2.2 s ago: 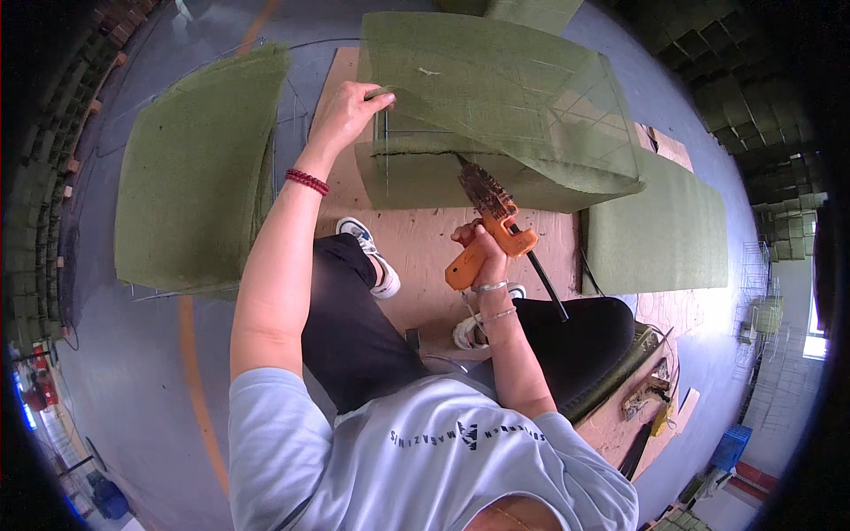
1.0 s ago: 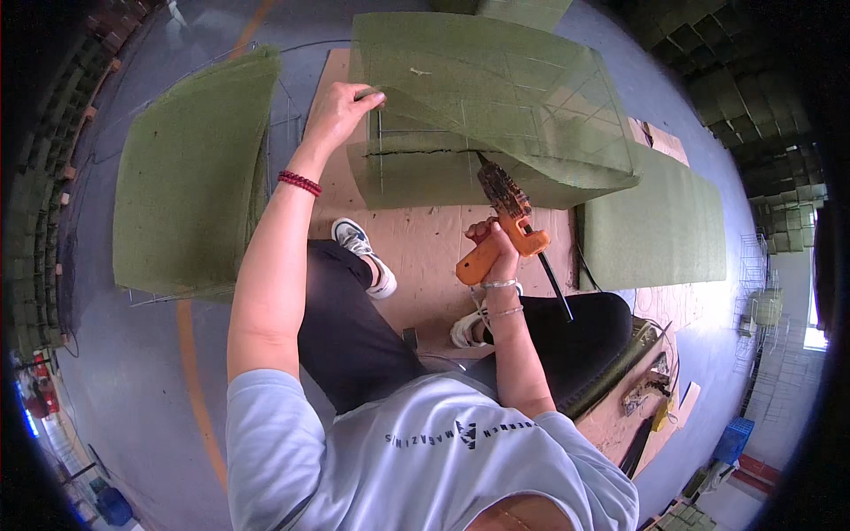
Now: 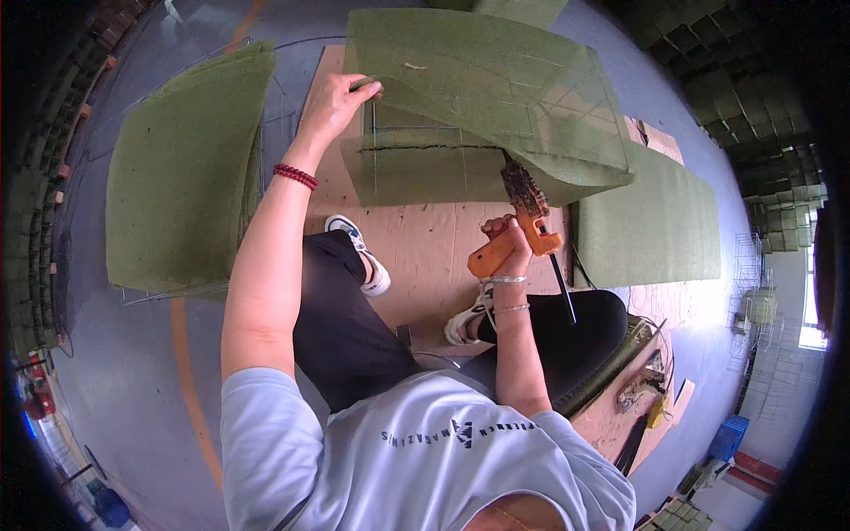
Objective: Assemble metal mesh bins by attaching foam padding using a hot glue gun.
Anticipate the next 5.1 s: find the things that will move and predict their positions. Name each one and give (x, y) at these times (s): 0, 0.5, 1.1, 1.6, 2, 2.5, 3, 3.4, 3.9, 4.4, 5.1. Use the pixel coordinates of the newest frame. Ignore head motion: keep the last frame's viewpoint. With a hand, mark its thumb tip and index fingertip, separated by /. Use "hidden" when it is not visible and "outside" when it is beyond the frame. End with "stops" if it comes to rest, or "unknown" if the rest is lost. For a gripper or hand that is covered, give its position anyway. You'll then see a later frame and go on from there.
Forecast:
orange hot glue gun: (527, 219) (533, 218) (528, 218) (516, 216) (505, 214) (499, 214) (484, 212) (490, 213) (482, 212) (466, 209) (444, 207)
right hand: (511, 221)/(506, 221) (522, 219)/(515, 220) (521, 218)/(514, 219) (506, 219)/(501, 219) (494, 220)/(487, 220) (489, 222)/(481, 219) (471, 222)/(466, 220) (478, 222)/(473, 219) (470, 221)/(465, 219) (453, 220)/(446, 217) (434, 219)/(429, 218)

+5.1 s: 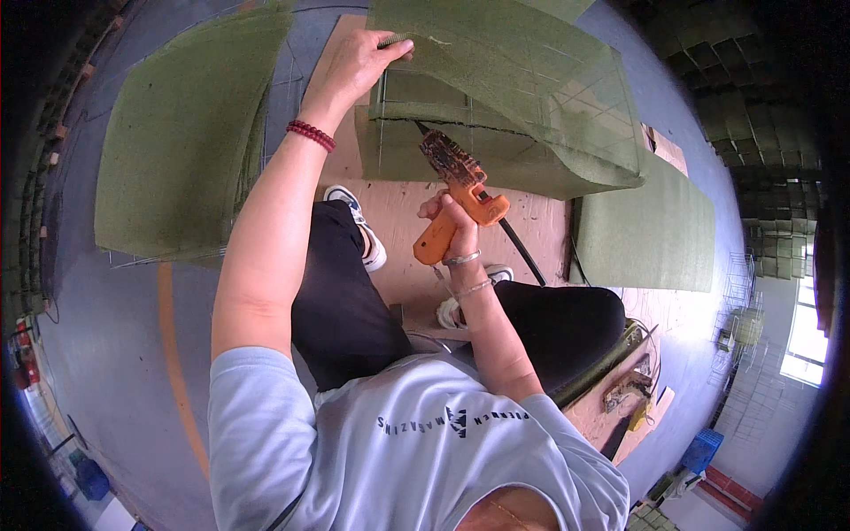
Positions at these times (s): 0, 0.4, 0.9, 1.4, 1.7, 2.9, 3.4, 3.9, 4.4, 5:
orange hot glue gun: (461, 186) (457, 185) (442, 181) (437, 179) (435, 179) (629, 412) (595, 410) (617, 409) stops
wire bin covered in green mesh: (497, 88) (496, 88) (497, 89) (498, 89) (497, 89) (514, 115) (520, 106) (523, 98) (507, 87) (508, 87)
left hand: (408, 47)/(403, 55) (407, 47)/(401, 57) (408, 47)/(403, 55) (410, 47)/(402, 52) (409, 47)/(403, 54) (348, 76)/(358, 71) (357, 84)/(362, 79) (368, 93)/(374, 87) (383, 106)/(380, 101) (377, 102)/(378, 104)
right hand: (444, 198)/(438, 197) (440, 195)/(435, 193) (427, 197)/(420, 195) (419, 194)/(412, 194) (419, 193)/(412, 196) (631, 407)/(632, 401) (601, 402)/(593, 403) (495, 172)/(522, 146) (404, 111)/(408, 107) (402, 133)/(406, 127)

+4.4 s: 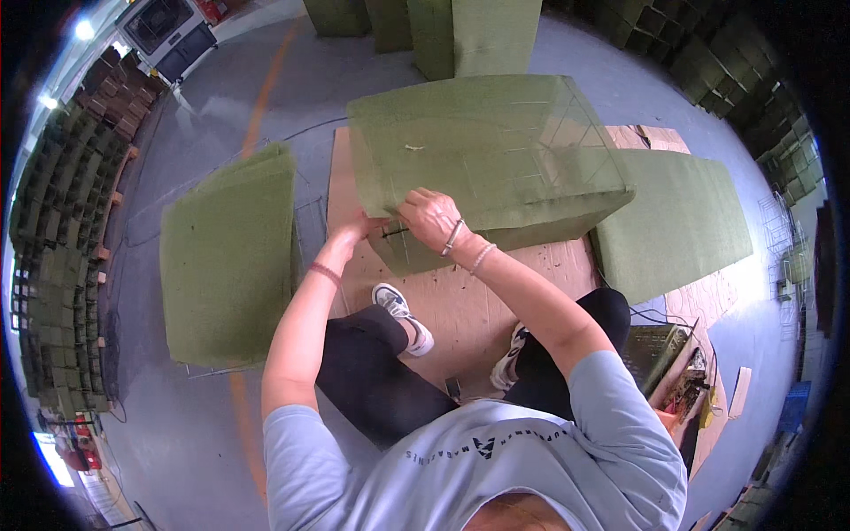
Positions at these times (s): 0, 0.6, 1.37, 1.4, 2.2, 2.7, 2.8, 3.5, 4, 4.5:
left hand: (388, 215)/(387, 210) (384, 211)/(386, 212) (365, 213)/(367, 206) (361, 213)/(361, 208) (374, 249)/(365, 259) (374, 251)/(367, 257) (373, 251)/(364, 258) (366, 234)/(374, 232) (367, 235)/(377, 232) (361, 234)/(363, 239)
right hand: (403, 218)/(406, 214) (407, 238)/(409, 232) (398, 256)/(399, 250) (396, 257)/(397, 251) (388, 276)/(402, 270) (380, 249)/(381, 263) (378, 250)/(379, 264) (378, 256)/(378, 266) (380, 265)/(384, 276) (380, 269)/(385, 278)

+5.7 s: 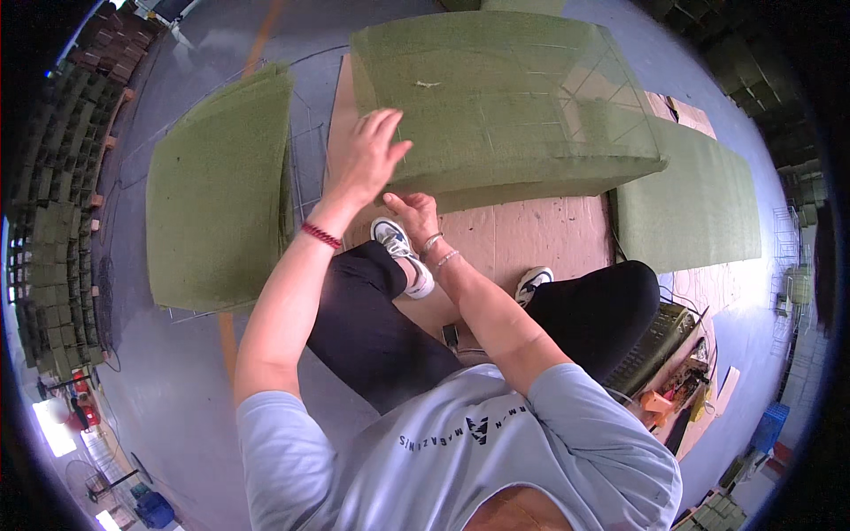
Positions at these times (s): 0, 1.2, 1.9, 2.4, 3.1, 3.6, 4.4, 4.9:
right hand: (385, 198)/(390, 208) (405, 212)/(401, 212) (409, 205)/(405, 208) (412, 204)/(408, 213) (418, 210)/(416, 210) (428, 201)/(424, 202) (446, 191)/(444, 198) (447, 190)/(445, 191)

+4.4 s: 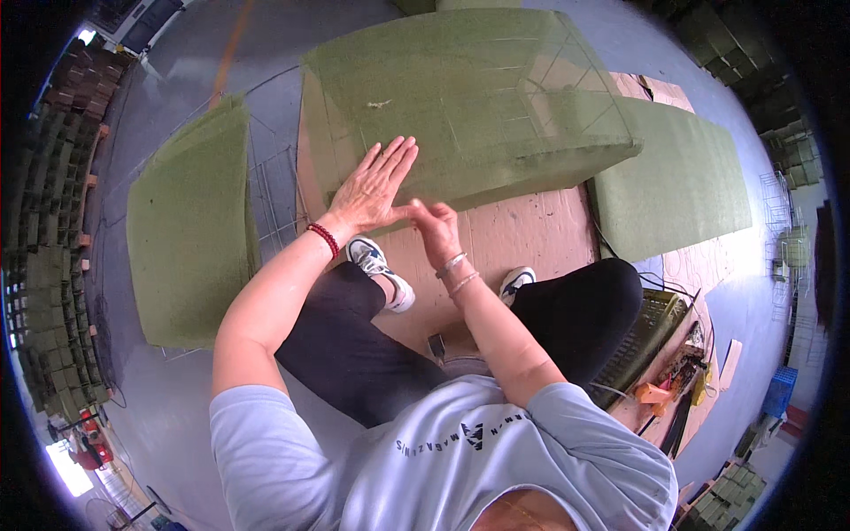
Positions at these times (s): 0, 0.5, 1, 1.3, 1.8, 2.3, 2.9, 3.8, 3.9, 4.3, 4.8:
right hand: (410, 205)/(409, 212) (411, 204)/(410, 205) (401, 198)/(401, 206) (400, 195)/(400, 187) (410, 198)/(407, 196) (422, 193)/(420, 200) (428, 191)/(426, 198) (440, 183)/(437, 189) (439, 185)/(437, 190) (457, 185)/(454, 185) (451, 179)/(448, 186)

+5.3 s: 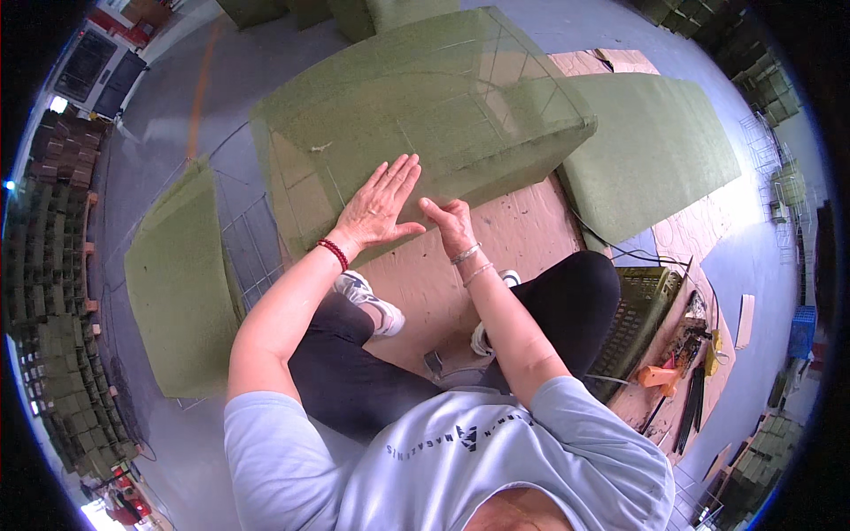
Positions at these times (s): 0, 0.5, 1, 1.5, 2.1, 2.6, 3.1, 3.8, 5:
wire bin covered in green mesh: (413, 129) (414, 128) (414, 128) (418, 120) (419, 124) (425, 123) (423, 125) (424, 123) (433, 120)
right hand: (421, 203)/(423, 215) (418, 198)/(416, 203) (433, 197)/(430, 203) (428, 195)/(423, 198) (438, 186)/(438, 194) (453, 185)/(449, 187) (449, 185)/(443, 189) (457, 181)/(452, 192) (438, 192)/(437, 200)

